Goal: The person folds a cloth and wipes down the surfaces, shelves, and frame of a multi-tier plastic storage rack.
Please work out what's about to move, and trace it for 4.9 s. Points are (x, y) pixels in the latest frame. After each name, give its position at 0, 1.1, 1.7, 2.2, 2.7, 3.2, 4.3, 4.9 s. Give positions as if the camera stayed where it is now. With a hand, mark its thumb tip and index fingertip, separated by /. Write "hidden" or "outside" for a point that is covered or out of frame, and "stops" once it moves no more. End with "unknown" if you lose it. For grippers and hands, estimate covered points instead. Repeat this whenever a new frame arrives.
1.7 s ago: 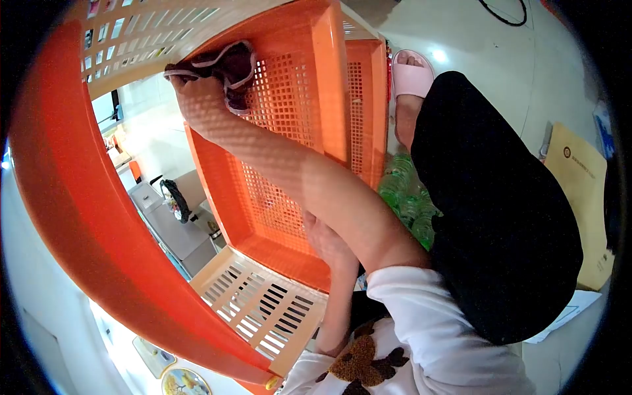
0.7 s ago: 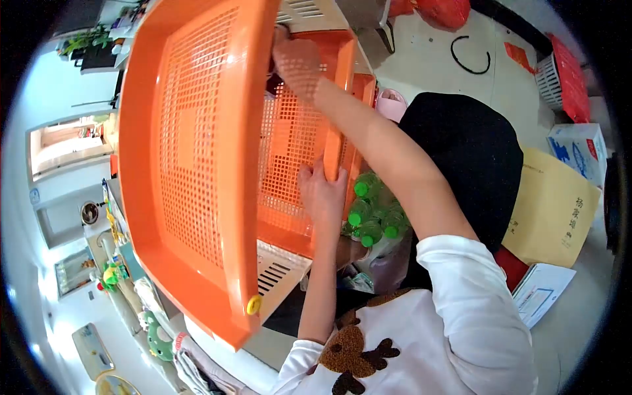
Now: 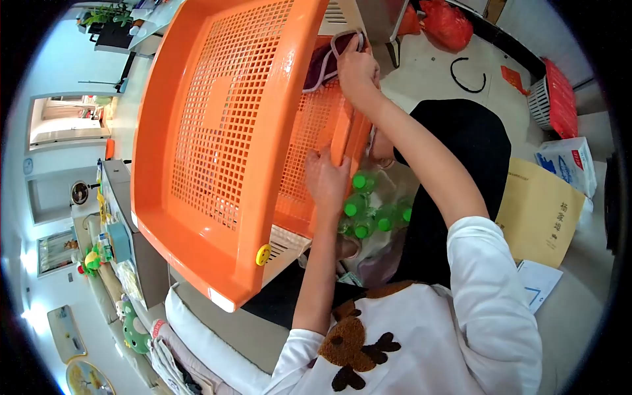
purple cloth with white trim: (326, 61) (326, 67) (315, 74) (314, 96) (300, 86) (325, 37) (217, 18) (337, 14)
right hand: (354, 67)/(357, 37) (350, 67)/(360, 48) (327, 66)/(335, 62) (303, 69)/(310, 55) (306, 87)/(313, 81) (308, 42)/(319, 40) (216, 8)/(210, 15) outside

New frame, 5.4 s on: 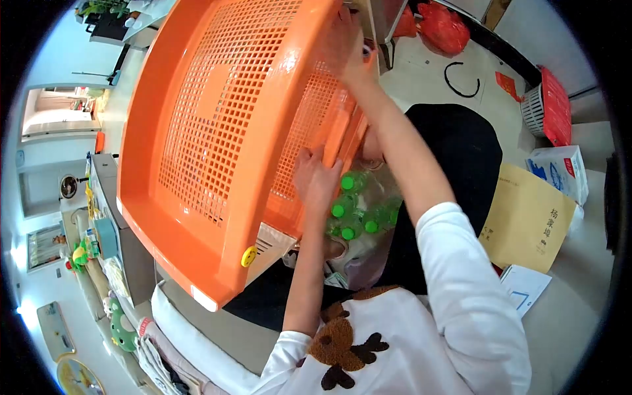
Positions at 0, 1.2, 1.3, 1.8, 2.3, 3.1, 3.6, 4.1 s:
purple cloth with white trim: (361, 47) (296, 183) (306, 157) (314, 149) (280, 132) (268, 131) (292, 135) (284, 154)
orange multi-tier plastic storage rack: (267, 143) (261, 170) (260, 169) (258, 150) (230, 132) (211, 130) stops
left hand: (336, 161)/(317, 143) (332, 242)/(336, 231) (328, 244)/(332, 231) (279, 235)/(282, 241) (242, 203)/(245, 214) (222, 187)/(221, 197) (364, 236)/(329, 205) (365, 222)/(331, 196)
right hand: (332, 19)/(331, 9) (297, 193)/(295, 188) (311, 170)/(311, 162) (303, 153)/(321, 119) (267, 134)/(279, 104) (242, 123)/(255, 90) (267, 125)/(260, 107) (270, 147)/(261, 128)

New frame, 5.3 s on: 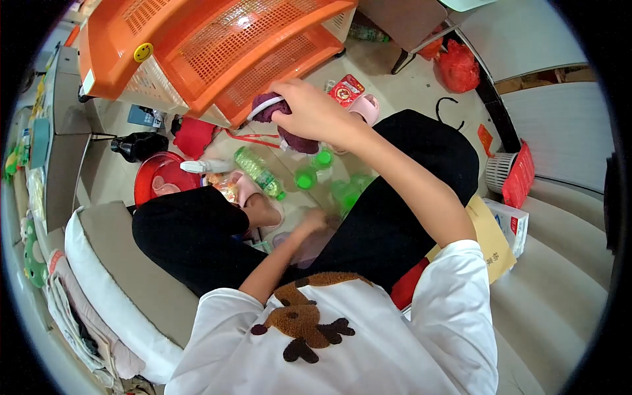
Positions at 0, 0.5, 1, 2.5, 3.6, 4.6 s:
purple cloth with white trim: (286, 123) (282, 116) (274, 114) (278, 76) (266, 96) (244, 91)
green-capped water bottle: (305, 178) (333, 183) hidden hidden (365, 164) (365, 164)
left hand: (327, 222)/(323, 204) (333, 196)/(329, 170) (353, 215)/(350, 191) (280, 221)/(284, 185) (255, 91)/(248, 89) (250, 102)/(236, 89)
right hand: (277, 112)/(277, 96) (277, 106)/(274, 89) (269, 104)/(267, 87) (244, 34)/(259, 13) (282, 86)/(278, 85) (286, 65)/(287, 64)

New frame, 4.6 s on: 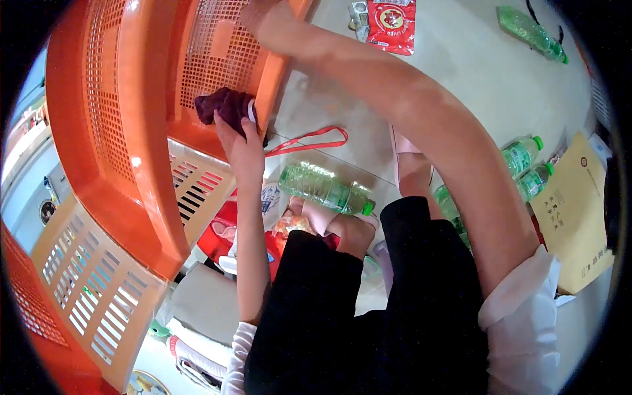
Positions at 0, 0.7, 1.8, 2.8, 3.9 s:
purple cloth with white trim: (225, 108) (266, 132) (195, 149) (223, 152) (224, 162)
left hand: (245, 119)/(213, 112) (272, 145)/(244, 131) (215, 204)/(180, 202) (217, 201)/(189, 199) (228, 208)/(202, 197)
right hand: (261, 21)/(262, 17) (258, 120)/(258, 114) (197, 166)/(185, 161) (230, 186)/(228, 182) (247, 188)/(236, 180)

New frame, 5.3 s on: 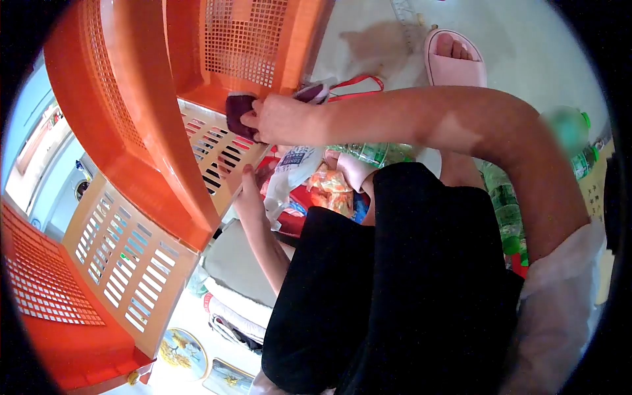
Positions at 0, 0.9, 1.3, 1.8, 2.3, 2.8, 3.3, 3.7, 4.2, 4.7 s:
purple cloth with white trim: (247, 114) (236, 131) (231, 132) (213, 126) (221, 143) (235, 138) (202, 139) (207, 152) (219, 122) (221, 123)
left hand: (248, 164)/(227, 154) (248, 165)/(246, 158) (252, 166)/(246, 161) (264, 165)/(245, 154) (262, 167)/(254, 160) (262, 163)/(258, 158) (264, 161)/(252, 154) (260, 166)/(247, 158) (265, 158)/(238, 148) (266, 157)/(253, 150)
right hand: (275, 136)/(267, 133) (239, 157)/(222, 146) (229, 152)/(219, 133) (212, 141)/(200, 126) (210, 188)/(187, 173) (224, 161)/(209, 145) (202, 159)/(188, 147) (210, 179)/(199, 162) (223, 145)/(214, 131) (227, 139)/(221, 128)

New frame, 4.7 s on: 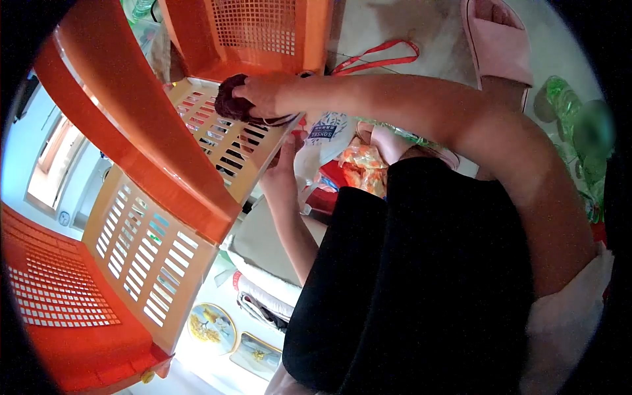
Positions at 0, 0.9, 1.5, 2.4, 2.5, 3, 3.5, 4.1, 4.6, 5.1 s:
purple cloth with white trim: (237, 101) (216, 135) (220, 140) (241, 84) (253, 84) (276, 86) (278, 71) (228, 88) (224, 58) (264, 96)
left hand: (289, 135)/(275, 127) (286, 137)/(278, 130) (289, 140)/(278, 132) (270, 140)/(247, 130) (271, 139)/(247, 129) (269, 144)/(244, 132) (270, 142)/(244, 133) (272, 145)/(246, 133) (271, 146)/(250, 133) (272, 142)/(271, 140)
right hand: (246, 117)/(238, 106) (218, 170)/(203, 154) (241, 163)/(217, 159) (257, 101)/(251, 102) (273, 102)/(269, 100) (297, 111)/(291, 105) (275, 65)/(270, 65) (247, 108)/(225, 100) (194, 95)/(187, 91) (269, 114)/(259, 109)

